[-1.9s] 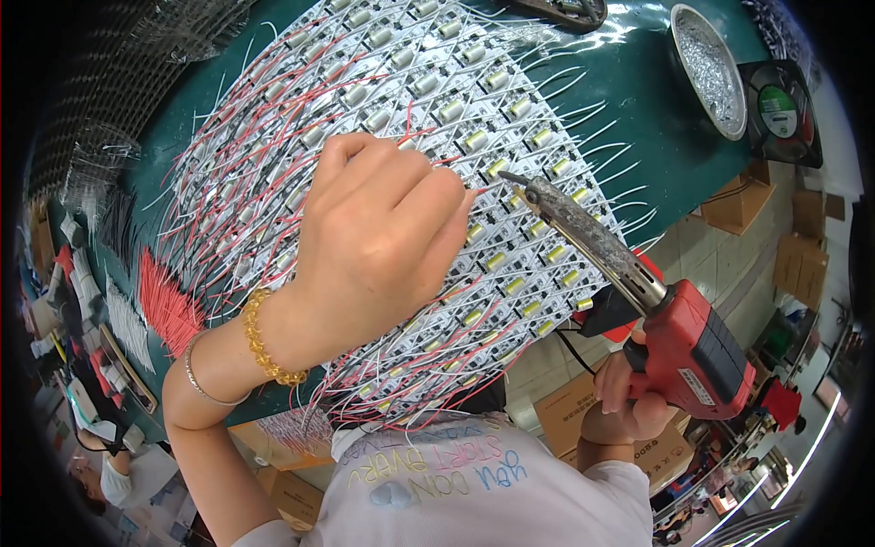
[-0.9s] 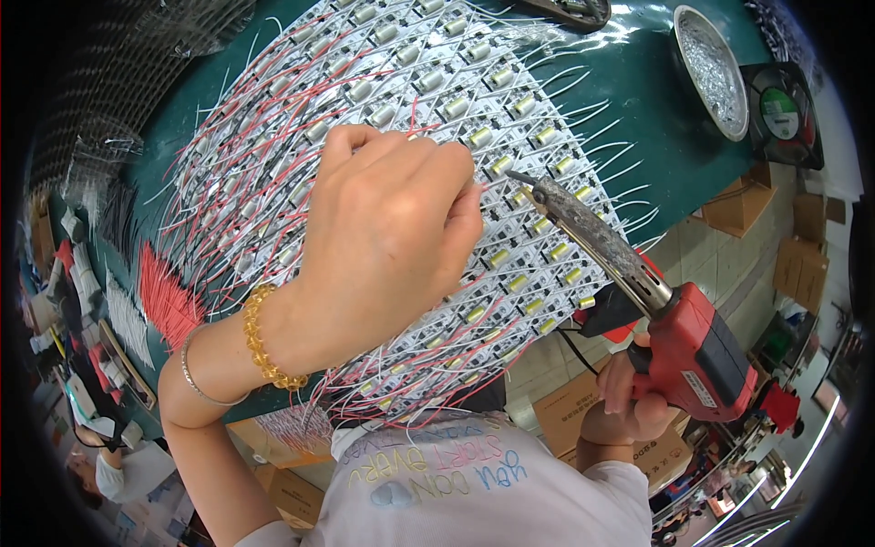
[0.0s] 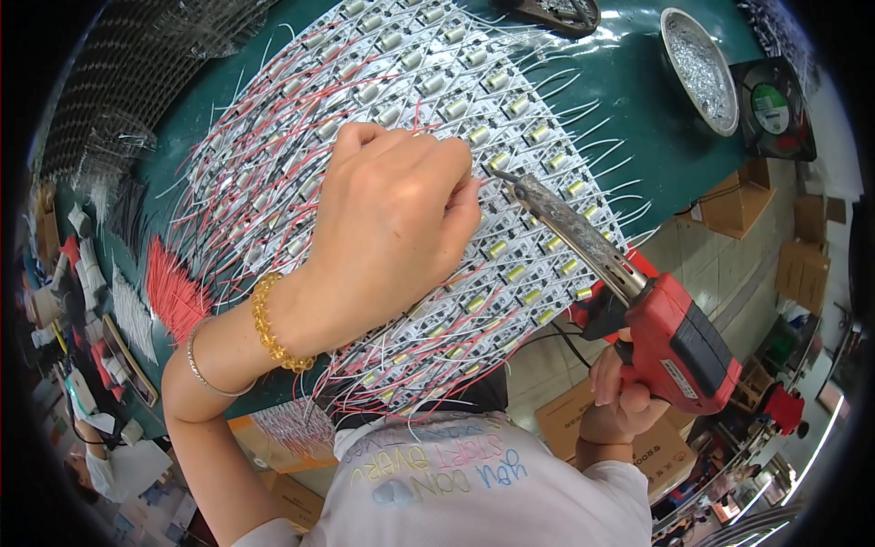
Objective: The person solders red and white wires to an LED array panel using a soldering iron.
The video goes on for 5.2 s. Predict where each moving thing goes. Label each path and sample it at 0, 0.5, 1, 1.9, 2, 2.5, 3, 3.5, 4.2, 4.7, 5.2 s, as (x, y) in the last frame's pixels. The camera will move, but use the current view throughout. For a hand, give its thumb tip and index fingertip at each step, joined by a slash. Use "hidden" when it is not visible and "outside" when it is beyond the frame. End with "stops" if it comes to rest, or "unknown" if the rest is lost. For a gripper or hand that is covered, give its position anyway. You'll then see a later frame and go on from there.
red soldering gun: (656, 316) (680, 321) (680, 343) (669, 332) (667, 331) (671, 336) (661, 328) (693, 343) (779, 235) (773, 246) (789, 256)
short red wire: (484, 181) (453, 192) hidden hidden hidden hidden hidden hidden hidden hidden hidden
short red wire: hidden (352, 236) (501, 208) hidden hidden hidden hidden hidden hidden hidden hidden
left hand: (470, 185)/(448, 199) (329, 246)/(331, 243) (474, 212)/(471, 214) (479, 216)/(481, 215) (479, 215)/(480, 216) (481, 214)/(484, 212) (478, 216)/(481, 214) (484, 214)/(486, 215) (127, 274)/(119, 270) (154, 261)/(150, 263) (120, 252)/(120, 248)
right hand: (645, 399)/(624, 320) (664, 405)/(640, 316) (669, 430)/(645, 342) (660, 417)/(640, 327) (657, 416)/(639, 324) (655, 414)/(645, 328) (651, 411)/(635, 326) (671, 421)/(665, 331) (743, 265)/(744, 240) (730, 282)/(738, 250) (746, 275)/(752, 240)

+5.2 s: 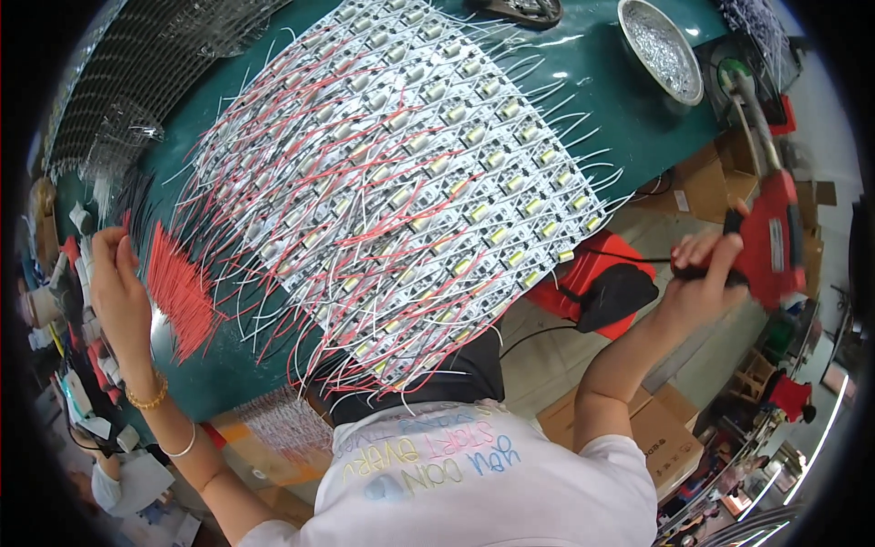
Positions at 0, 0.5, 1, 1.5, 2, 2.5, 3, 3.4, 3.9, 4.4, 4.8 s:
red soldering gun: (771, 209) (768, 253) (708, 324) (657, 321) (650, 328) (657, 325) (657, 325) (656, 321) (657, 325) (652, 322) (670, 338)
small bunch of red wires: (126, 222) (217, 200) (497, 198) stops
left hand: (120, 240)/(121, 236) (202, 211)/(203, 206) (484, 212)/(467, 216) (489, 214)/(470, 227) stops
right hand: (731, 233)/(733, 201) (741, 312)/(727, 244) (681, 404)/(662, 308) (654, 397)/(626, 323) (628, 391)/(622, 340) (646, 403)/(628, 333) (649, 388)/(627, 336) (643, 400)/(626, 323) (641, 404)/(630, 326) (641, 388)/(630, 327) (653, 405)/(642, 331)

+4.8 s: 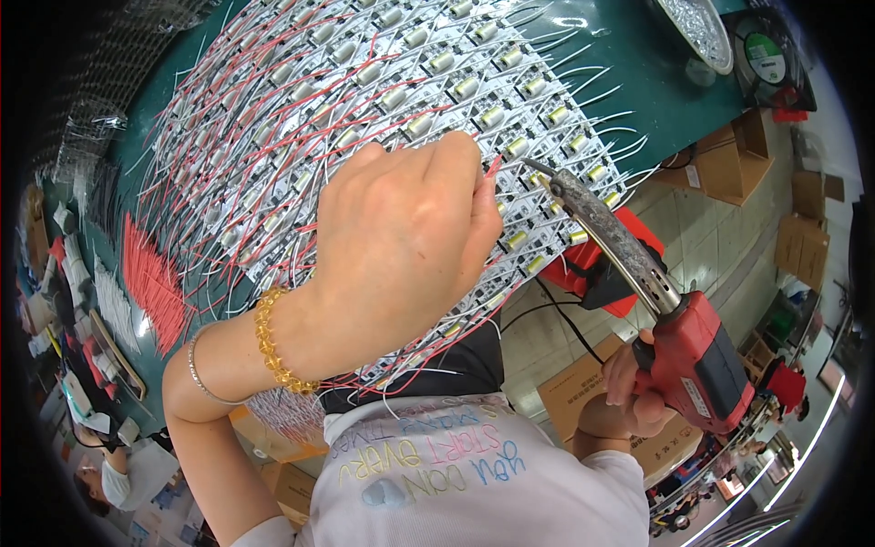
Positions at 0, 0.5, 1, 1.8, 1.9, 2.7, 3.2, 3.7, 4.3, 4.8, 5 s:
red soldering gun: (685, 331) (701, 333) (702, 346) (667, 343) (667, 344) (667, 341) (692, 348) (806, 219) (690, 349) stops
small bunch of red wires: (494, 165) (479, 166) (517, 199) (514, 200) (516, 200) (517, 197) (518, 194) (504, 203) (522, 196) stops
left hand: (482, 183)/(464, 204) (441, 176)/(434, 173) (498, 211)/(489, 224) stops
right hand: (662, 406)/(654, 320) (669, 419)/(654, 308) (667, 430)/(648, 326) (650, 417)/(635, 343) (654, 409)/(640, 336) (636, 422)/(623, 353) (649, 430)/(650, 328) (774, 264)/(768, 211) (670, 425)/(648, 343) (665, 423)/(643, 335) (664, 423)/(651, 320)

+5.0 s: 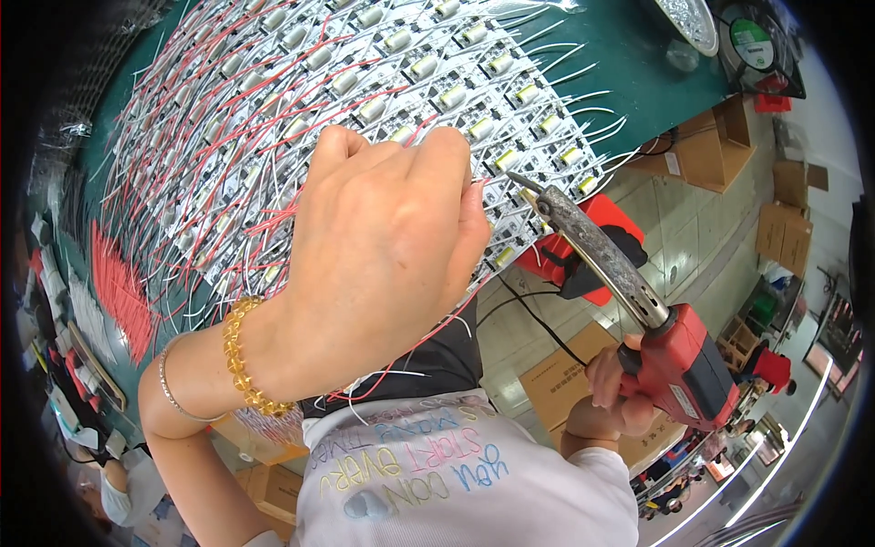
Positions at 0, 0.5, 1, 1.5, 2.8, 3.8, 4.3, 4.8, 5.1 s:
red soldering gun: (674, 341) (685, 346) (680, 371) (659, 357) (650, 352) (664, 376) (659, 379) (646, 382) (630, 367)
small bunch of red wires: (483, 182) (398, 235) (507, 210) (502, 210) (505, 209) (525, 249) hidden hidden hidden
left hand: (468, 190)/(449, 209) (345, 236)/(342, 242) (484, 216)/(476, 235) (477, 219)/(472, 237) (482, 214)/(477, 231) (493, 253)/(501, 262) (491, 278)/(500, 279) (484, 245)/(495, 251) (487, 245)/(498, 256)
right hand: (648, 420)/(631, 312) (650, 424)/(634, 324) (650, 450)/(645, 349) (638, 442)/(618, 363) (628, 428)/(606, 361) (640, 443)/(629, 350) (633, 445)/(617, 351) (625, 447)/(614, 361) (613, 431)/(600, 361)

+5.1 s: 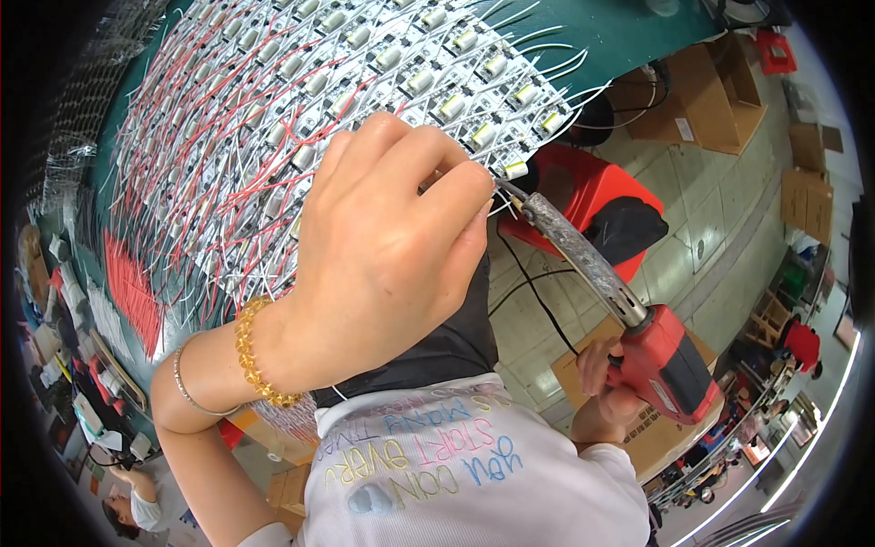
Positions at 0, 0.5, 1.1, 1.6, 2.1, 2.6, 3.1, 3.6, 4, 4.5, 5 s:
red soldering gun: (649, 339) (638, 352) (683, 284) hidden hidden (774, 33) (772, 61) (794, 104) (744, 6) hidden outside
small bunch of white wires: hidden hidden hidden hidden (100, 303) (85, 279) (83, 262) (81, 242) (112, 192) (165, 36) outside
left hand: (456, 200)/(462, 205) (458, 202)/(459, 207) (451, 223)/(433, 206) (109, 318)/(99, 316) (104, 307)/(104, 311) (90, 304)/(88, 302) (71, 279)/(70, 276) (77, 257)/(75, 250) (107, 204)/(109, 211) (157, 40)/(159, 51) (214, 1)/(207, 11)
right hand: (632, 413)/(616, 334) (595, 422)/(594, 336) (629, 340)/(633, 248) unknown

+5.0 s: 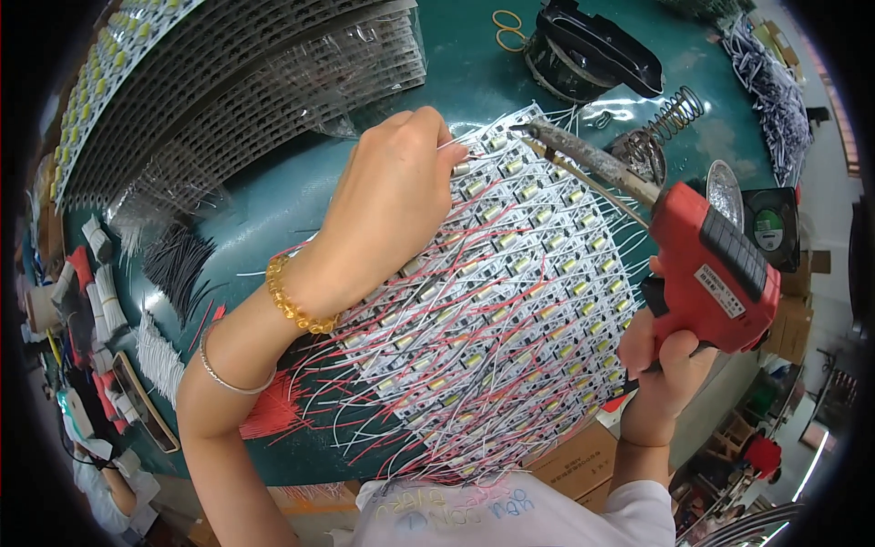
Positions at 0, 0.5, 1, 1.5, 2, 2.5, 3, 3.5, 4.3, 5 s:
red soldering gun: (690, 239) (659, 227) (671, 241) (704, 259) (658, 258) (647, 260) (677, 266) (690, 294) (712, 291) (716, 291)
small bunch of white wires: (454, 141) (462, 150) (461, 150) (483, 147) (463, 176) (463, 177) (472, 160) (487, 189) (487, 170) (512, 171)
left hand: (459, 148)/(438, 145) (463, 156)/(445, 158) (464, 157)/(446, 159) (482, 153)/(456, 164) (480, 174)/(456, 177) (480, 176)/(454, 177) (474, 167)/(456, 170) (494, 193)/(474, 192) (500, 184)/(484, 179) (526, 187)/(506, 180)
right hand: (690, 341)/(657, 261) (669, 316)/(631, 276) (666, 330)/(638, 265) (702, 348)/(664, 273) (661, 345)/(636, 287) (618, 346)/(625, 319) (675, 354)/(645, 288) (684, 384)/(663, 308) (703, 376)/(671, 298) (705, 374)/(670, 297)

